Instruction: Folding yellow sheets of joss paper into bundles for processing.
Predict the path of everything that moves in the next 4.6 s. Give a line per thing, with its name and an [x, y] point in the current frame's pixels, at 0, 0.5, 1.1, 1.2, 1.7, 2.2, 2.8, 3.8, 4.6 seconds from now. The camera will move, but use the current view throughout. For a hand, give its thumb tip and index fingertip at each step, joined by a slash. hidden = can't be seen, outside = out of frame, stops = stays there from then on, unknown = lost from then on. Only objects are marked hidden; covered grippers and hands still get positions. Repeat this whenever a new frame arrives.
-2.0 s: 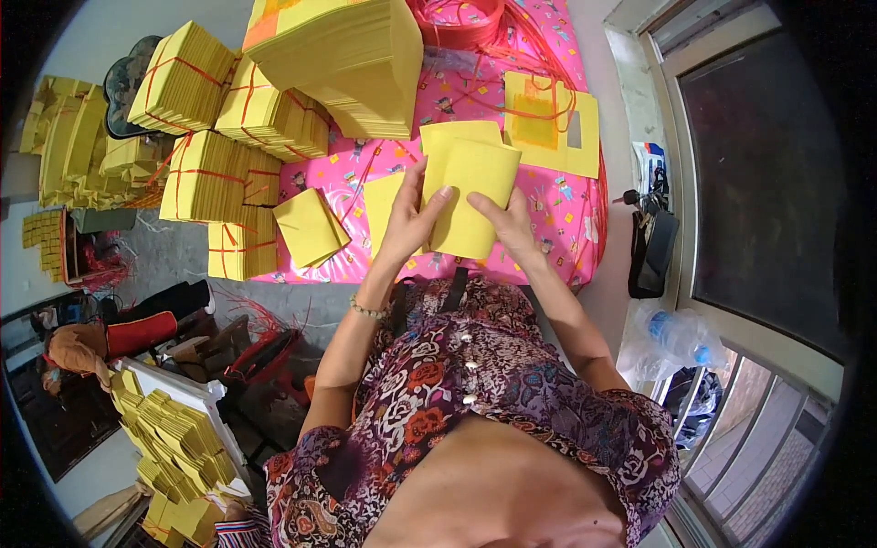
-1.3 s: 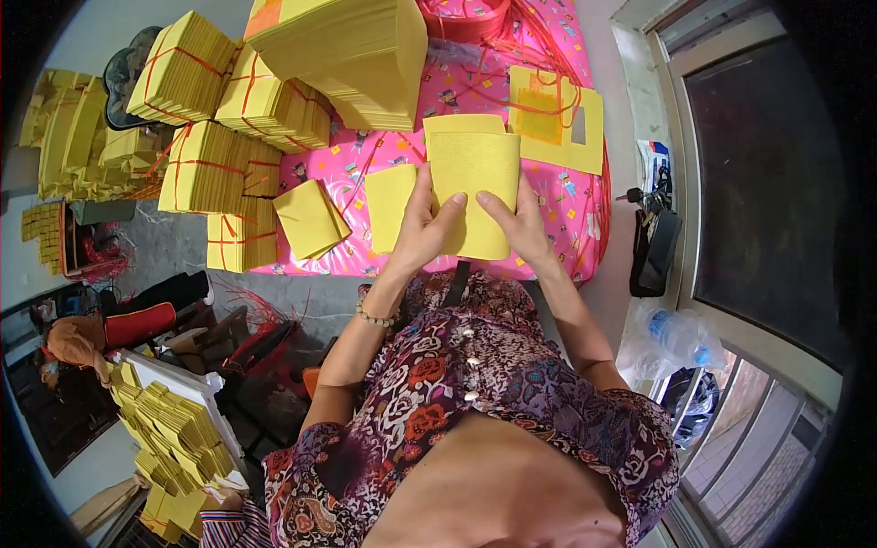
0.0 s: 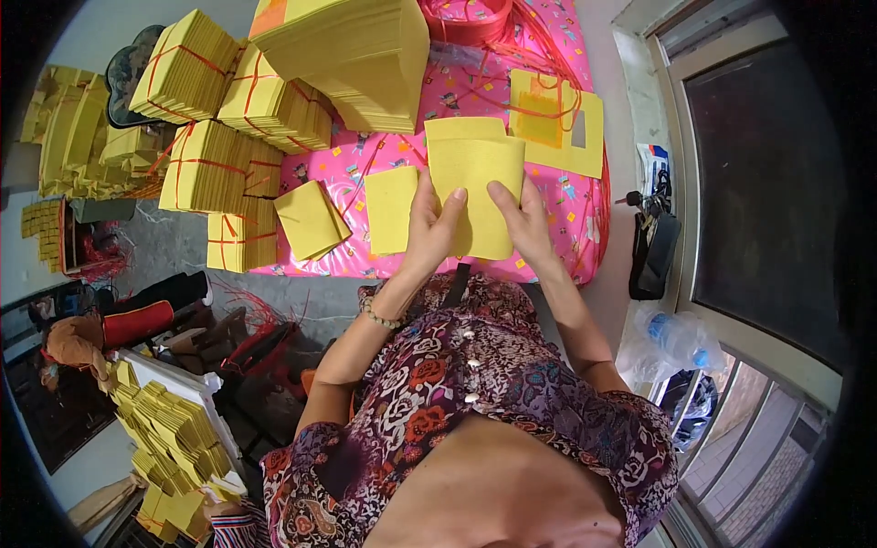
yellow joss paper sheets with silver foil: [476, 196] [472, 200] [476, 203] [477, 204] [470, 215] [424, 228] [367, 254] [394, 207] [396, 204]
left hand: [463, 189]/[453, 158] [464, 197]/[452, 163] [466, 199]/[456, 169] [465, 199]/[454, 166] [455, 201]/[447, 171] [412, 214]/[405, 187] [351, 249]/[345, 229] [382, 199]/[379, 187] [428, 211]/[422, 183]
right hand: [491, 184]/[489, 164] [492, 186]/[485, 166] [494, 188]/[486, 170] [494, 187]/[485, 170] [500, 166]/[488, 158] [454, 207]/[443, 205] [389, 266]/[407, 274] [433, 232]/[439, 232] [470, 229]/[468, 209]

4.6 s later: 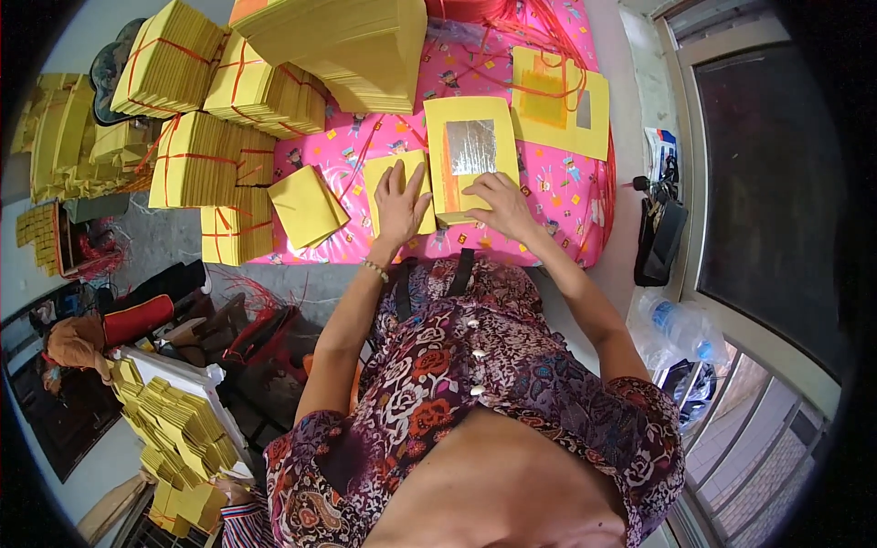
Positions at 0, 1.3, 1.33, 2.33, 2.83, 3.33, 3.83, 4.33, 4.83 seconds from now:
yellow joss paper sheets with silver foil: [471, 152] [473, 155] [473, 155] [475, 150] [493, 144] [495, 167] [479, 177] stops
left hand: [428, 195]/[422, 166] [436, 206]/[440, 189] [435, 205]/[440, 189] [448, 195]/[443, 179] [461, 159]/[460, 149] [445, 168]/[424, 146] [465, 168]/[450, 133] [459, 156]/[455, 129] [458, 159]/[459, 143]
right hand: [473, 212]/[471, 192] [472, 204]/[475, 200] [472, 204]/[475, 200] [473, 200]/[477, 195] [512, 149]/[491, 140] [492, 167]/[490, 145] [489, 166]/[491, 144] [485, 153]/[486, 137] [483, 150]/[478, 143]

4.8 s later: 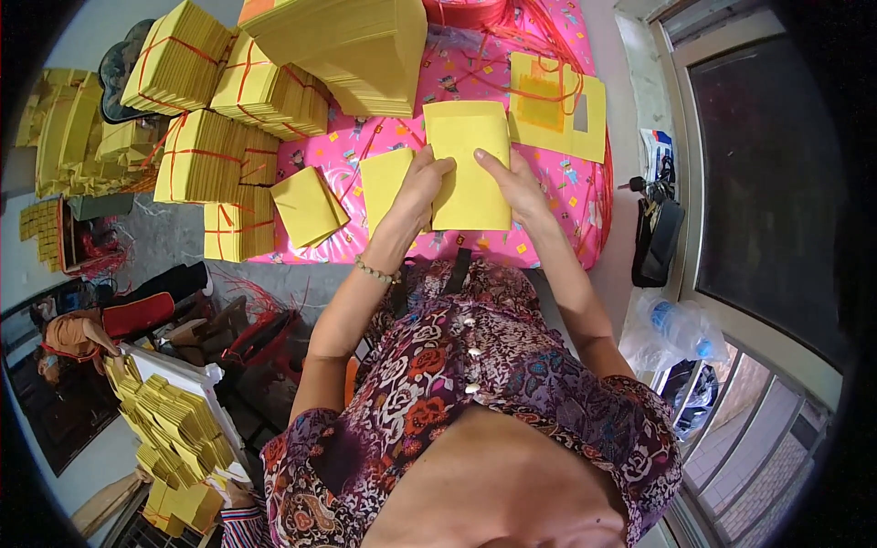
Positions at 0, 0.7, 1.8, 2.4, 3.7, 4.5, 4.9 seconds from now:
yellow joss paper sheets with silver foil: [470, 170] [474, 176] [465, 197] [469, 174] [392, 205] [392, 197] [374, 212]
left hand: [454, 160]/[456, 145] [462, 172]/[455, 144] [438, 181]/[438, 158] [457, 176]/[458, 167] [378, 191]/[384, 180] [383, 183]/[390, 176] [362, 204]/[364, 192]
right hand: [478, 151]/[474, 145] [488, 171]/[494, 143] [495, 155]/[488, 149] [497, 176]/[492, 151] [411, 190]/[417, 205] [420, 198]/[424, 213] [408, 231]/[414, 241]

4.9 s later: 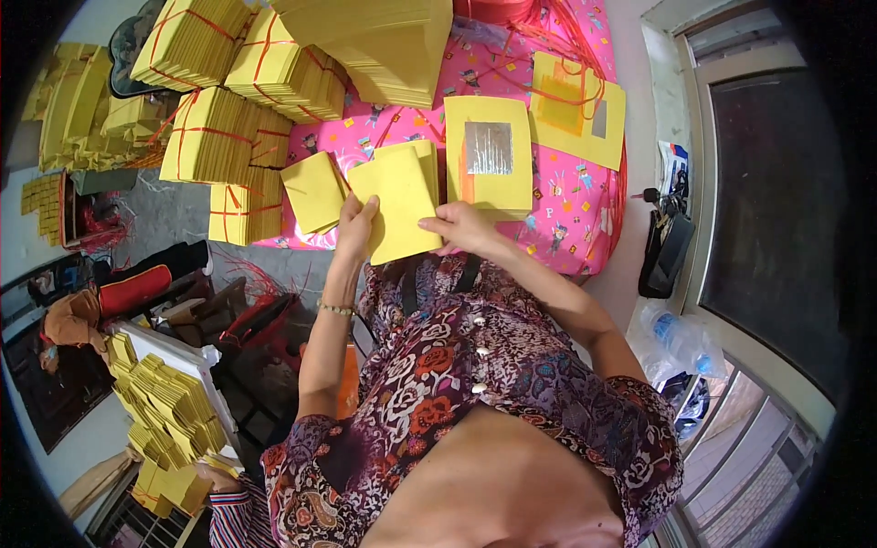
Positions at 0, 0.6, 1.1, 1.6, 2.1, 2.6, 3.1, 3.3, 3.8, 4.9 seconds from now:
yellow joss paper sheets with silver foil: [395, 204] [413, 181] stops
yellow joss paper sheets with silver foil: [489, 152] [489, 152] [489, 152] [490, 152] [491, 152] [492, 153] [515, 129] [527, 126] [516, 162] [495, 175]
left hand: [376, 193]/[379, 180] [393, 170]/[394, 164] [396, 175]/[388, 176] [408, 176]/[398, 157] [450, 202]/[448, 184] [457, 207]/[455, 187] [481, 161]/[485, 150] [494, 166]/[492, 155] [475, 182]/[463, 157] [480, 165]/[476, 137]
right hand: [422, 224]/[427, 234] [479, 200]/[482, 182] [487, 211]/[482, 184] [487, 206]/[489, 200] [487, 202]/[489, 200] [486, 201]/[490, 197] [518, 174]/[541, 162] [540, 150]/[525, 138] [523, 159]/[514, 143] [499, 163]/[504, 145]

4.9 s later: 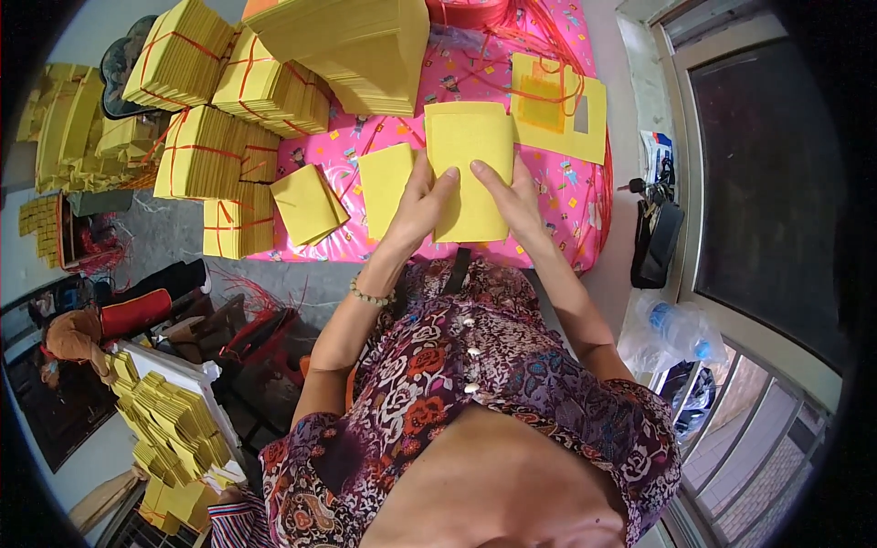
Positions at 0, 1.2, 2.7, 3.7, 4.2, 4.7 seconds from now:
yellow joss paper sheets with silver foil: [471, 175] [470, 178] [462, 183] [403, 240] [383, 235] [395, 190]
left hand: [458, 167]/[452, 141] [460, 179]/[446, 141] [447, 175]/[436, 152] [393, 231]/[381, 203] [373, 229]/[363, 207] [390, 184]/[385, 170]
right hand: [476, 164]/[481, 146] [481, 172]/[488, 148] [481, 164]/[469, 160] [433, 220]/[428, 225] [411, 245]/[410, 238] [421, 205]/[435, 182]

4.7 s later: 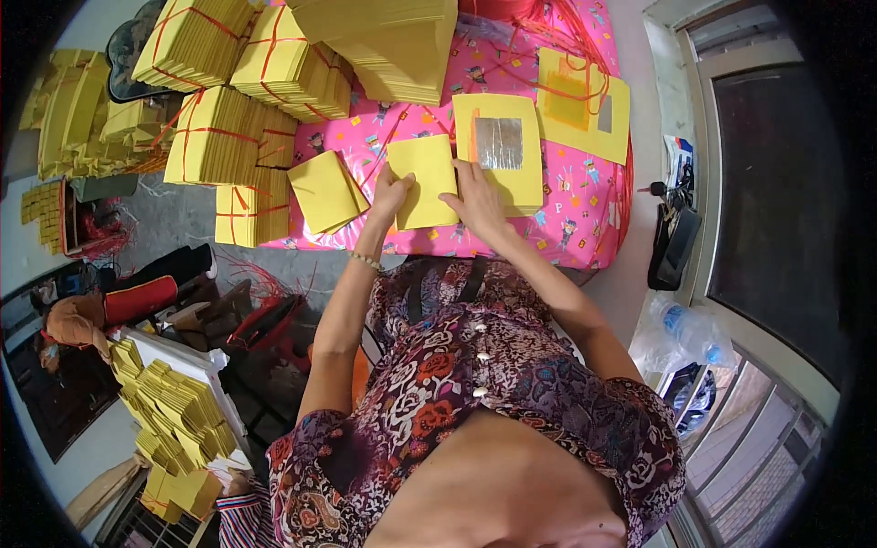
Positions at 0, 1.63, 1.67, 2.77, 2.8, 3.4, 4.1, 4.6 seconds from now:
thick stack of gold-foil joss paper: [370, 5] [370, 5] outside outside outside [543, 108] [517, 141] [489, 136]
left hand: [414, 174]/[408, 160] [300, 40]/[326, 37] [295, 35]/[325, 34] outside outside [492, 161]/[475, 124] [465, 180]/[467, 170] [477, 208]/[464, 168]
right hand: [445, 197]/[461, 174] outside/[462, 12] outside/[458, 7] outside outside [596, 162]/[583, 137] [559, 184]/[553, 168] [512, 203]/[505, 162]

